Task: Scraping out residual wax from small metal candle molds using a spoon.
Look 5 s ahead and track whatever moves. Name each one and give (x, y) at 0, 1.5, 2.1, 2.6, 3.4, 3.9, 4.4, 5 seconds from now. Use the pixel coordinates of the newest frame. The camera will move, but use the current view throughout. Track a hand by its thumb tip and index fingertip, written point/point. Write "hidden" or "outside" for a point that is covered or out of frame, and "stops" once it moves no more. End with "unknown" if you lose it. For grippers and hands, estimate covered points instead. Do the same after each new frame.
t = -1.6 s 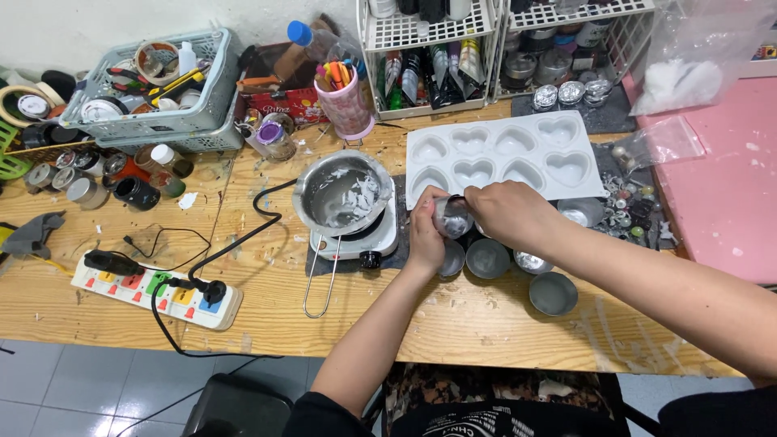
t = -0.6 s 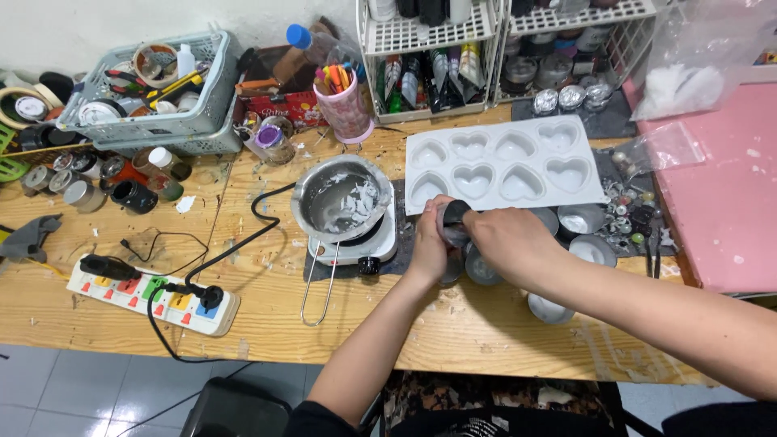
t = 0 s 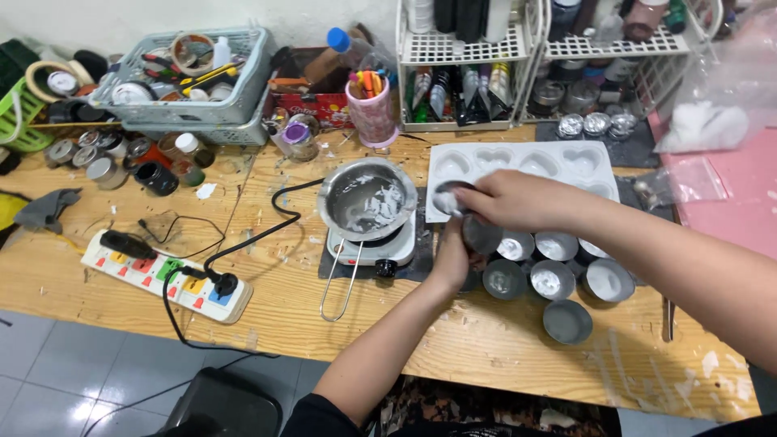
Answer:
small round metal candle mold: (481, 233) (479, 235) (477, 229) (475, 238) (478, 247) (479, 258) (477, 236) (473, 240)
metal spoon: (471, 198) (452, 169) (492, 225) (521, 263) (526, 282) (528, 292) (486, 235) (482, 235)
left hand: (455, 214)/(479, 230) (451, 211)/(491, 216) (459, 229)/(469, 208) (454, 218)/(482, 220) (470, 217)/(496, 232) (484, 233)/(475, 263) (456, 217)/(484, 215) (454, 214)/(482, 227)
right hand: (456, 196)/(480, 219) (441, 176)/(430, 163) (510, 241)/(509, 230) (514, 251)/(510, 249) (513, 256)/(509, 253) (515, 269)/(509, 262) (508, 240)/(504, 229) (506, 243)/(496, 232)

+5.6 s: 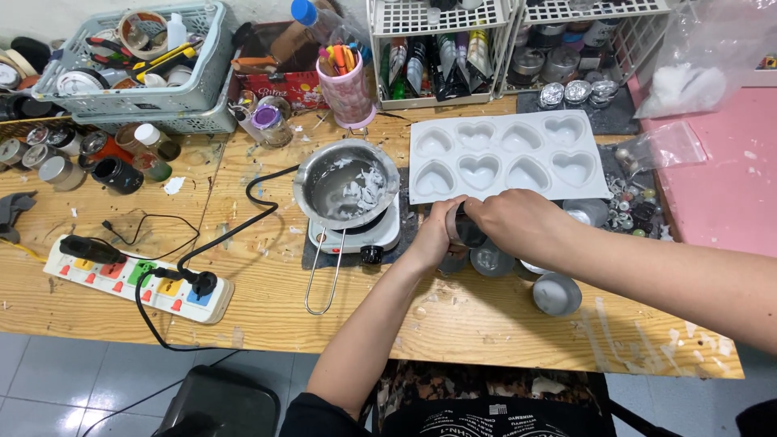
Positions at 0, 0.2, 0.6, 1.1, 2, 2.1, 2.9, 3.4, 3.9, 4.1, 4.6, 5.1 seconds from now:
metal spoon: hidden hidden hidden hidden (460, 212) (458, 214) (398, 155) (458, 155) (486, 214) (481, 218) (506, 251) (528, 280)
left hand: (451, 198)/(476, 212) (456, 199)/(481, 215) (441, 192)/(473, 205) (433, 200)/(462, 203) (436, 197)/(466, 203) (438, 195)/(462, 214) (427, 195)/(458, 204) (425, 206)/(467, 202) (431, 205)/(462, 199) (432, 205)/(465, 200) (444, 201)/(472, 208) (456, 204)/(480, 215)
right hand: (494, 224)/(487, 215) (493, 224)/(486, 212) (491, 221)/(481, 209) (486, 222)/(477, 208) (492, 235)/(485, 221) (489, 231)/(484, 222) (373, 171)/(411, 169) (450, 157)/(448, 160) (507, 221)/(502, 205) (499, 243)/(484, 224) (496, 241)/(491, 227) (478, 243)/(483, 247)

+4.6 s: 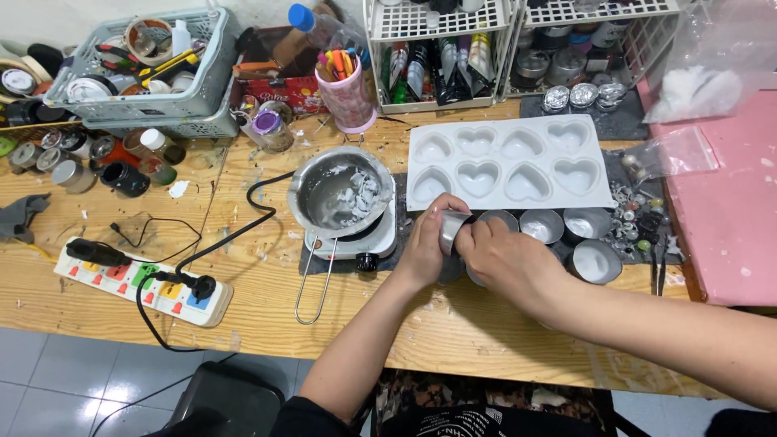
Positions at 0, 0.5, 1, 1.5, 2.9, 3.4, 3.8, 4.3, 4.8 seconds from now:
small round metal candle mold: (454, 232) (463, 240) (467, 241) (462, 242) (461, 211) (465, 213) (443, 219) (438, 228) (446, 224)
metal spoon: (497, 259) (521, 289) (530, 294) (532, 294) (372, 167) (366, 164) (420, 137) (527, 193) (467, 216)
left hand: (434, 209)/(464, 216) (444, 213)/(472, 223) (449, 218)/(474, 221) (443, 241)/(472, 221) (426, 201)/(441, 170) (430, 205)/(448, 178) (407, 196)/(448, 190) (406, 207)/(444, 201) (425, 209)/(454, 201)
right hand: (488, 249)/(484, 235) (470, 251)/(476, 254) (470, 249)/(479, 269) (469, 252)/(475, 268) (360, 184)/(377, 166) (358, 188)/(386, 165) (397, 156)/(408, 128) (527, 201)/(499, 177) (492, 236)/(480, 212)

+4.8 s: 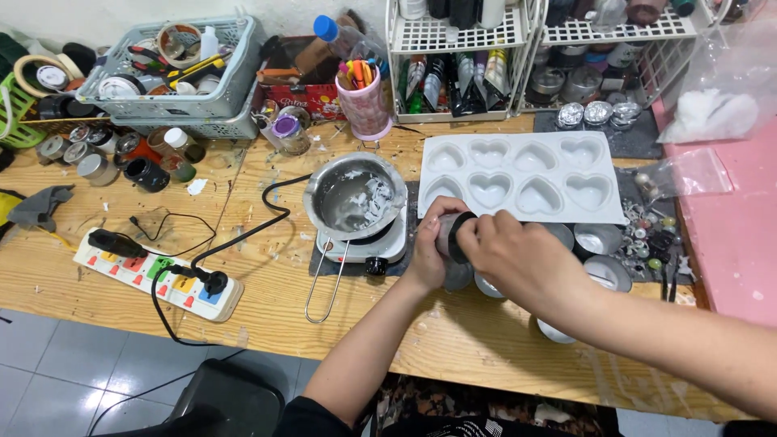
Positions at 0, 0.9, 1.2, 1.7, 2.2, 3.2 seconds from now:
small round metal candle mold: (454, 237) (474, 251) (475, 251) (463, 245) (464, 231) (515, 302)
metal spoon: (476, 229) (544, 310) (545, 306) (549, 289) (464, 204) (650, 263)
left hand: (434, 221)/(463, 214) (462, 228)/(481, 235) (460, 231)/(482, 233) (446, 246)/(469, 220) (431, 217)/(450, 193) (496, 329)/(522, 278)
right hand: (499, 250)/(489, 226) (480, 265)/(490, 281) (478, 257)/(490, 276) (479, 243)/(487, 267) (400, 167)/(425, 195) (610, 229)/(612, 223)

